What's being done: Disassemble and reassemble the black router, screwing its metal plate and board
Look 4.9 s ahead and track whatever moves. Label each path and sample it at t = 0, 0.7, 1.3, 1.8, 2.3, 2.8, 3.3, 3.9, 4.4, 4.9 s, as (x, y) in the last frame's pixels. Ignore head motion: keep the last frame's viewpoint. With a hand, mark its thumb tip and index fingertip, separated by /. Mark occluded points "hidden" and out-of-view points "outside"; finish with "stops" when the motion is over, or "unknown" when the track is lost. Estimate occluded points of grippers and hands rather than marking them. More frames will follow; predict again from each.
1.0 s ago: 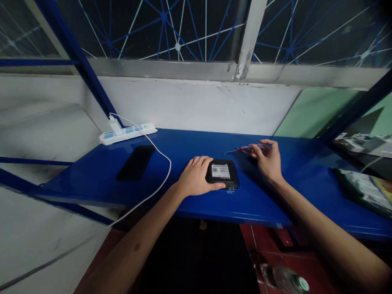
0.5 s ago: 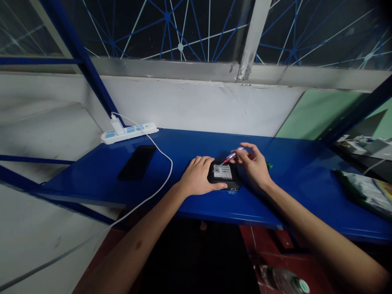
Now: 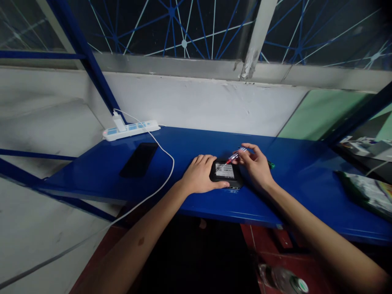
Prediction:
small red and clear screwdriver: (232, 158) (248, 150) stops
right hand: (239, 150)/(242, 146) (257, 143)/(263, 138) (256, 142)/(260, 134) (257, 144)/(258, 130) (255, 144)/(258, 129) (251, 145)/(256, 132) (255, 144)/(256, 135) (253, 145)/(258, 133) (256, 143)/(258, 132) (262, 145)/(262, 129)

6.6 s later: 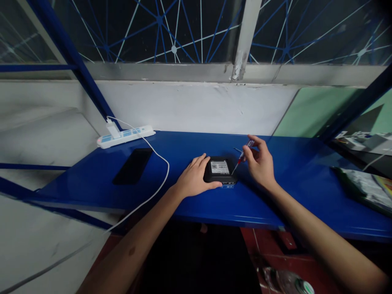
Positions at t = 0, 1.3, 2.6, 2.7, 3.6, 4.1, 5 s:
small red and clear screwdriver: (241, 158) (241, 158) (242, 159) (241, 159) (241, 157) (241, 158) (220, 156)
right hand: (244, 147)/(247, 135) (250, 144)/(246, 136) (247, 145)/(245, 136) (249, 145)/(247, 133) (250, 146)/(247, 133) (247, 148)/(248, 134) (223, 147)/(226, 135)

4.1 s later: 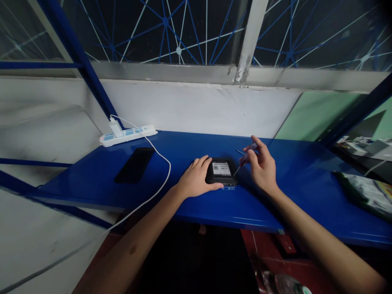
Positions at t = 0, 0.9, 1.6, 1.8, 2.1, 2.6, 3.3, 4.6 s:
small red and clear screwdriver: (243, 161) (222, 158) stops
right hand: (250, 151)/(251, 137) (226, 149)/(229, 138) (231, 148)/(229, 137) (230, 148)/(226, 138) (229, 148)/(226, 136) (230, 149)/(229, 133) (227, 149)/(227, 136) (225, 150)/(226, 138)

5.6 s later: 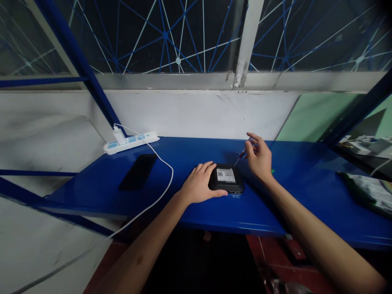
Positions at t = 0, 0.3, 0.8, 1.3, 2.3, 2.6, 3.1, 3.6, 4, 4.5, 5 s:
right hand: (248, 142)/(247, 133) (248, 140)/(248, 137) (251, 139)/(248, 135) (254, 138)/(249, 136) (249, 139)/(248, 137) (253, 139)/(249, 135) (248, 141)/(248, 140) (251, 140)/(249, 137) (252, 141)/(249, 135) (247, 144)/(247, 136) (240, 146)/(240, 140)

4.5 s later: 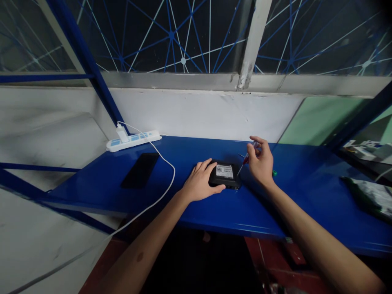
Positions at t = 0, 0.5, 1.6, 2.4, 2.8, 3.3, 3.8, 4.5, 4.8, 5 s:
small red and clear screwdriver: (245, 161) (241, 163) (242, 163) (242, 163) (242, 163) (242, 163) (242, 163) (234, 160) (232, 163) (231, 164)
right hand: (249, 146)/(250, 138) (243, 147)/(243, 142) (250, 145)/(245, 143) (248, 144)/(245, 145) (251, 144)/(244, 142) (248, 144)/(245, 139) (250, 145)/(244, 140) (240, 149)/(242, 140) (236, 152)/(236, 143) (234, 152)/(235, 146)

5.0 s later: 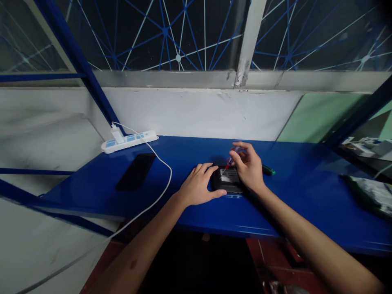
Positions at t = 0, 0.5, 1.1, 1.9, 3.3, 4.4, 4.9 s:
small red and clear screwdriver: (229, 163) (230, 163) (230, 163) (231, 164) (231, 161) (246, 171) (246, 171)
green and black screwdriver: (266, 170) (266, 170) (266, 170) (266, 170) (266, 170) (250, 158) (265, 155)
right hand: (232, 152)/(232, 145) (235, 149)/(233, 144) (234, 149)/(232, 143) (242, 147)/(237, 142) (238, 148)/(241, 137) (253, 156)/(253, 156) (268, 157)/(272, 150)

